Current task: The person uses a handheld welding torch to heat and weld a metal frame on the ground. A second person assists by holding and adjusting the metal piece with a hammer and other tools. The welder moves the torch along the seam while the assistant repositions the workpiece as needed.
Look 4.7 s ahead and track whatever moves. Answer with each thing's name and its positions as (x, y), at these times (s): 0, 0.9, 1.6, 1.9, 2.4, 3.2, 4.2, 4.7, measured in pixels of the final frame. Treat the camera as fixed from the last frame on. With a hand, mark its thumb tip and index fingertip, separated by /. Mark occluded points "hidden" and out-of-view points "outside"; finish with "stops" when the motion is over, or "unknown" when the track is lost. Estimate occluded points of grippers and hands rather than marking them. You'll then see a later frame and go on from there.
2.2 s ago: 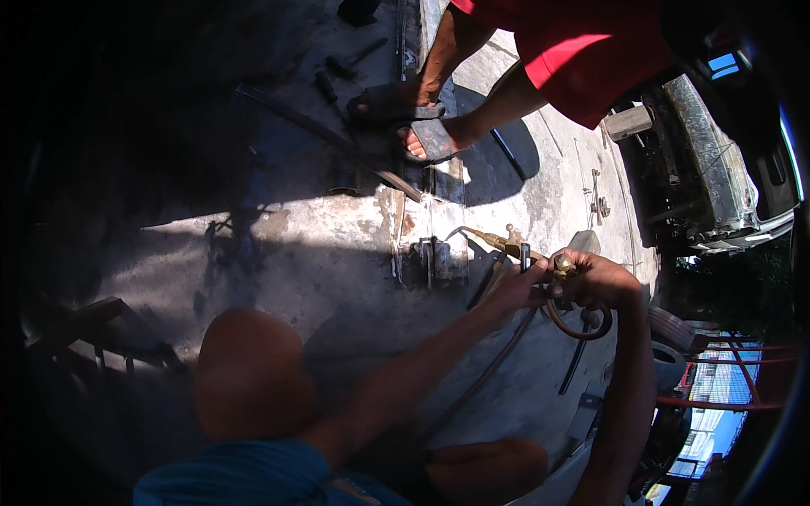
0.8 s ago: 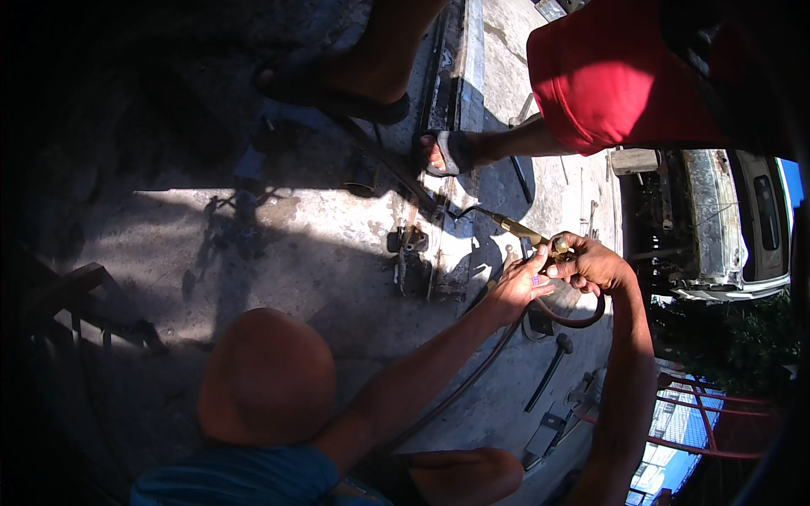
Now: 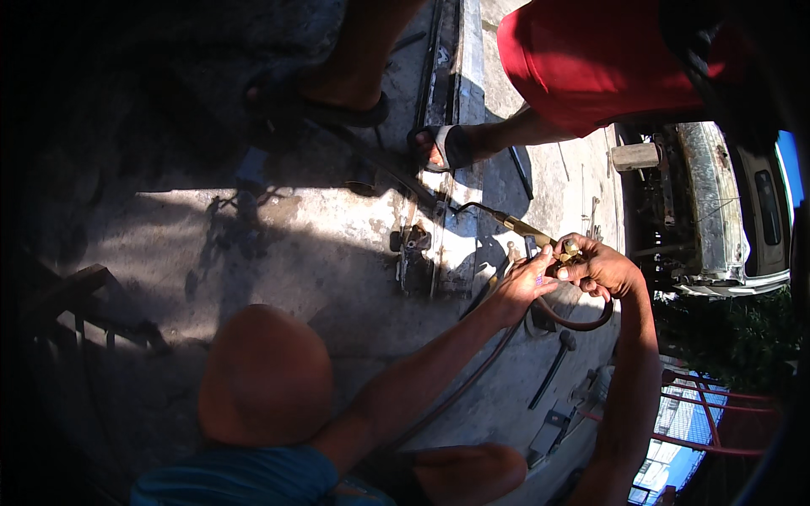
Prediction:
brass welding torch with hose: (526, 230) (538, 243) (539, 260) (541, 254) (543, 265) (545, 261) stops
small black lighter: (529, 247) (507, 269) (473, 378) hidden hidden hidden hidden hidden
left hand: (544, 246)/(563, 254) (525, 271)/(525, 276) (475, 384)/(472, 376) (448, 403)/(446, 395) (425, 418)/(431, 405) (404, 417)/(418, 407) stops
right hand: (559, 278)/(558, 254) (555, 289)/(559, 266) (546, 291)/(545, 272) (548, 286)/(546, 266) (549, 294)/(548, 277) stops

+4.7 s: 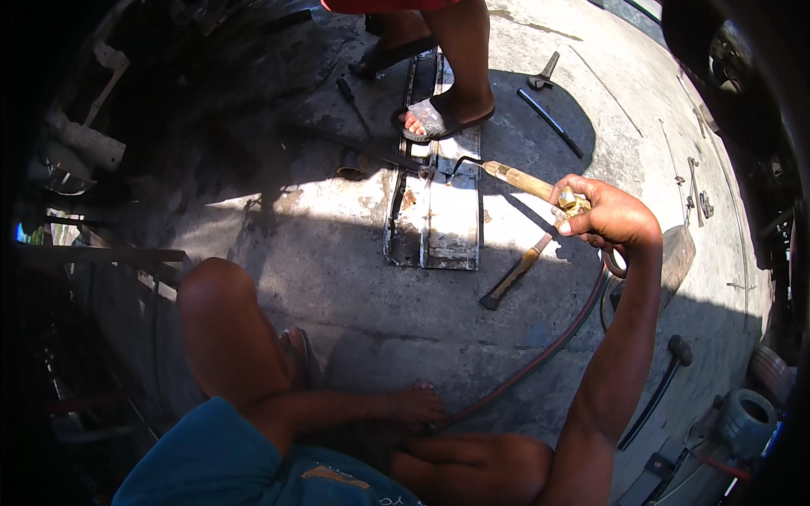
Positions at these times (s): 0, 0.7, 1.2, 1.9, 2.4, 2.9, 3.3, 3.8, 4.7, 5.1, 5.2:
brass welding torch with hose: (528, 183) (525, 187) (523, 185) (537, 198) (533, 195) (525, 192) (522, 186) stops
right hand: (563, 232)/(556, 205) (557, 234)/(553, 209) (556, 234)/(548, 207) (570, 248)/(563, 222) (569, 248)/(561, 220) (563, 243)/(556, 218) (559, 239)/(552, 215) (554, 238)/(548, 213) stops

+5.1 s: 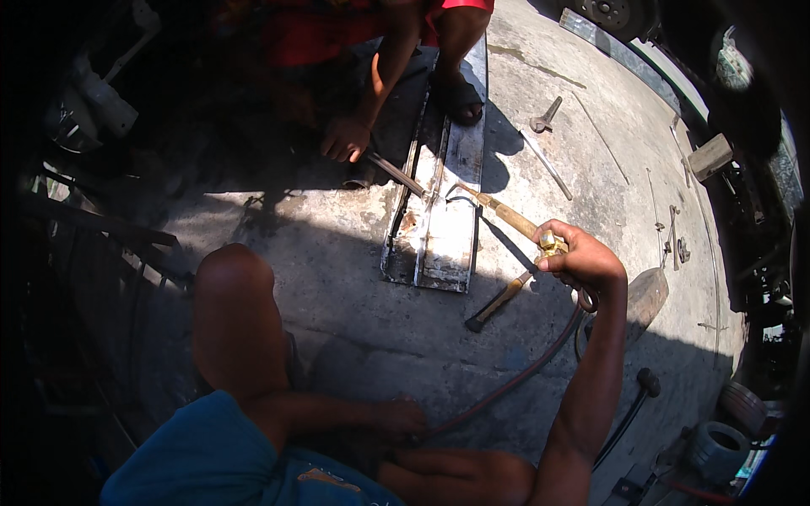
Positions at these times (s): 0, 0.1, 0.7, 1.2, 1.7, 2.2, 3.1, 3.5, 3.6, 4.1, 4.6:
brass welding torch with hose: (516, 220) (515, 218) (524, 217) (521, 222) (526, 219) (526, 219) (526, 220) (528, 224) (528, 225) (497, 246) (463, 256)
small black lighter: hidden hidden hidden hidden hidden hidden hidden hidden hidden (496, 265) (469, 279)
left hand: (406, 438)/(419, 436) (407, 438)/(419, 436) (405, 438)/(419, 435) (404, 438)/(420, 434) (407, 438)/(421, 435) (407, 437)/(421, 435) (405, 437)/(421, 435) (415, 433)/(428, 431) (438, 417)/(443, 413) (513, 269)/(505, 299) (487, 289)/(472, 304)
right hand: (541, 269)/(539, 246) (541, 269)/(539, 246) (550, 269)/(546, 245) (547, 273)/(543, 250) (549, 268)/(545, 244) (552, 268)/(546, 246) (551, 270)/(546, 245) (553, 278)/(552, 256) (549, 279)/(548, 257) (497, 337)/(512, 306) (466, 357)/(486, 308)

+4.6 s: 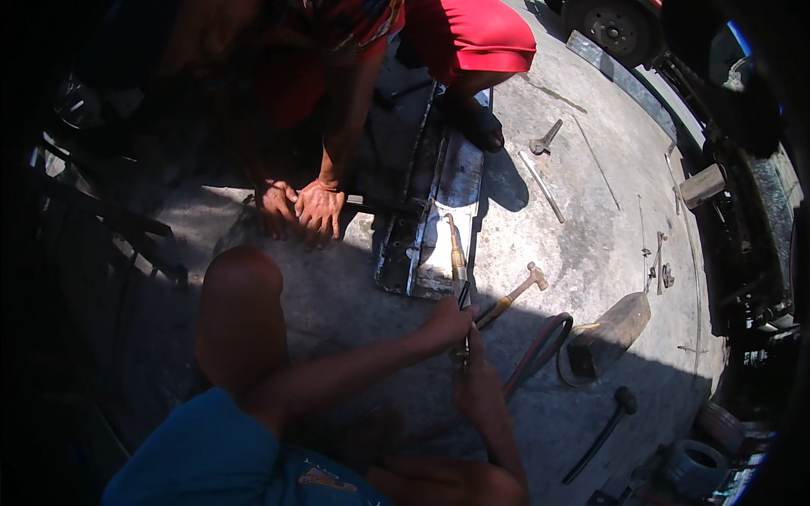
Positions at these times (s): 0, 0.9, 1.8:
brass welding torch with hose: (459, 273) (448, 286) (429, 308)
ball-peen hammer with yellow and black grip: (502, 304) (498, 302) (546, 229)
small black lighter: (463, 295) (447, 302) (416, 344)
left hand: (480, 306)/(463, 319) (458, 315)/(442, 319) (428, 350)/(420, 339)
right hand: (456, 370)/(479, 325) (483, 315)/(505, 308) (514, 258)/(517, 261)

